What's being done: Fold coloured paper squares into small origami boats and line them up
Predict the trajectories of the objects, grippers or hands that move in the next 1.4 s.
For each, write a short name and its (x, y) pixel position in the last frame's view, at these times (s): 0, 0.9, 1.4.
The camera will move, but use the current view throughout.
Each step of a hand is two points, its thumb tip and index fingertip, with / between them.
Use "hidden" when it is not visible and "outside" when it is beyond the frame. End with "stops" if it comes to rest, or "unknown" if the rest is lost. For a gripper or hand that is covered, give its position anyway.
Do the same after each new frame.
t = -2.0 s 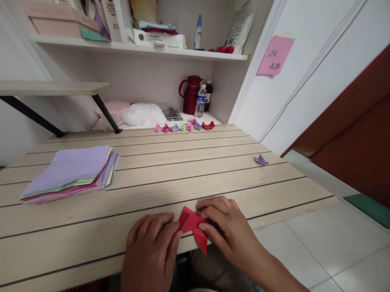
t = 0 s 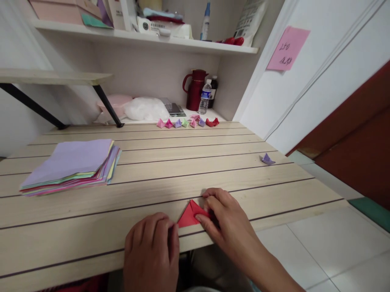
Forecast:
red origami paper: (191, 215) (194, 209) (197, 209)
left hand: (172, 229)/(173, 225) (192, 242)/(200, 223) (187, 246)/(203, 221)
right hand: (202, 213)/(205, 215) (210, 212)/(198, 193) (224, 227)/(214, 204)

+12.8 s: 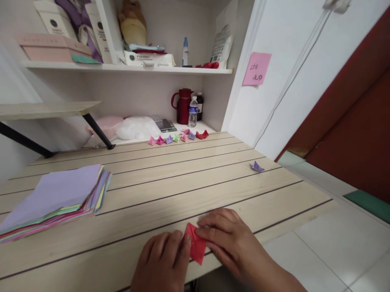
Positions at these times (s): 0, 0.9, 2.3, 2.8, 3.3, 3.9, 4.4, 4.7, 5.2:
red origami paper: (196, 243) (195, 247) (194, 248) (196, 246) (193, 242) (195, 246) (196, 255) (198, 259) (197, 258)
left hand: (170, 254)/(188, 238) (181, 267)/(191, 248) unknown
right hand: (206, 240)/(193, 232) (216, 265)/(201, 249) (217, 288)/(195, 236) (208, 251)/(196, 213) (213, 285)/(198, 252) (219, 280)/(197, 265) (221, 281)/(202, 266) (219, 272)/(203, 258) (214, 260)/(201, 253)

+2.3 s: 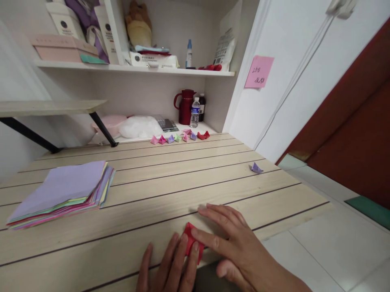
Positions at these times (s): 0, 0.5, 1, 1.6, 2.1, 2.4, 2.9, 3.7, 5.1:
red origami paper: (193, 241) (195, 239) (192, 237) (194, 240) (194, 248) (197, 252) (195, 251) (195, 248) (195, 244)
right hand: (213, 277)/(194, 230) (206, 245)/(195, 209) (210, 277)/(196, 245) (215, 272)/(195, 258) (218, 273)/(199, 258) (216, 264)/(201, 250) (211, 253)/(200, 246) (208, 246)/(201, 246) (201, 240)/(190, 221)

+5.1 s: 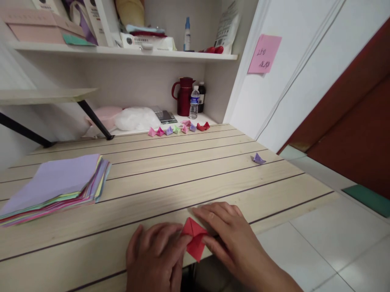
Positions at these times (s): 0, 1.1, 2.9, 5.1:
red origami paper: (194, 238) (195, 243) (191, 241) (203, 238)
left hand: (174, 250)/(189, 238) (182, 240)/(181, 233) (169, 248)/(177, 229) (188, 223)/(186, 234)
right hand: (201, 233)/(189, 214) (201, 232)/(188, 224) (198, 227)/(184, 223) (232, 249)/(213, 224)

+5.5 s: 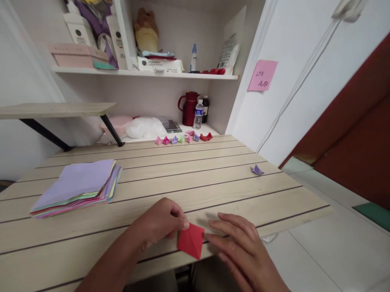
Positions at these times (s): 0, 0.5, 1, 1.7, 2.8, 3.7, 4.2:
red origami paper: (191, 240) (191, 247) (193, 243) (194, 248) (190, 239) stops
left hand: (188, 225)/(185, 229) (183, 225)/(187, 214) unknown
right hand: (225, 251)/(210, 241) (204, 253)/(197, 242) (206, 256)/(197, 242) (201, 257)/(196, 244) (197, 235)/(199, 237) (198, 234)/(200, 241) (196, 236)/(184, 226)

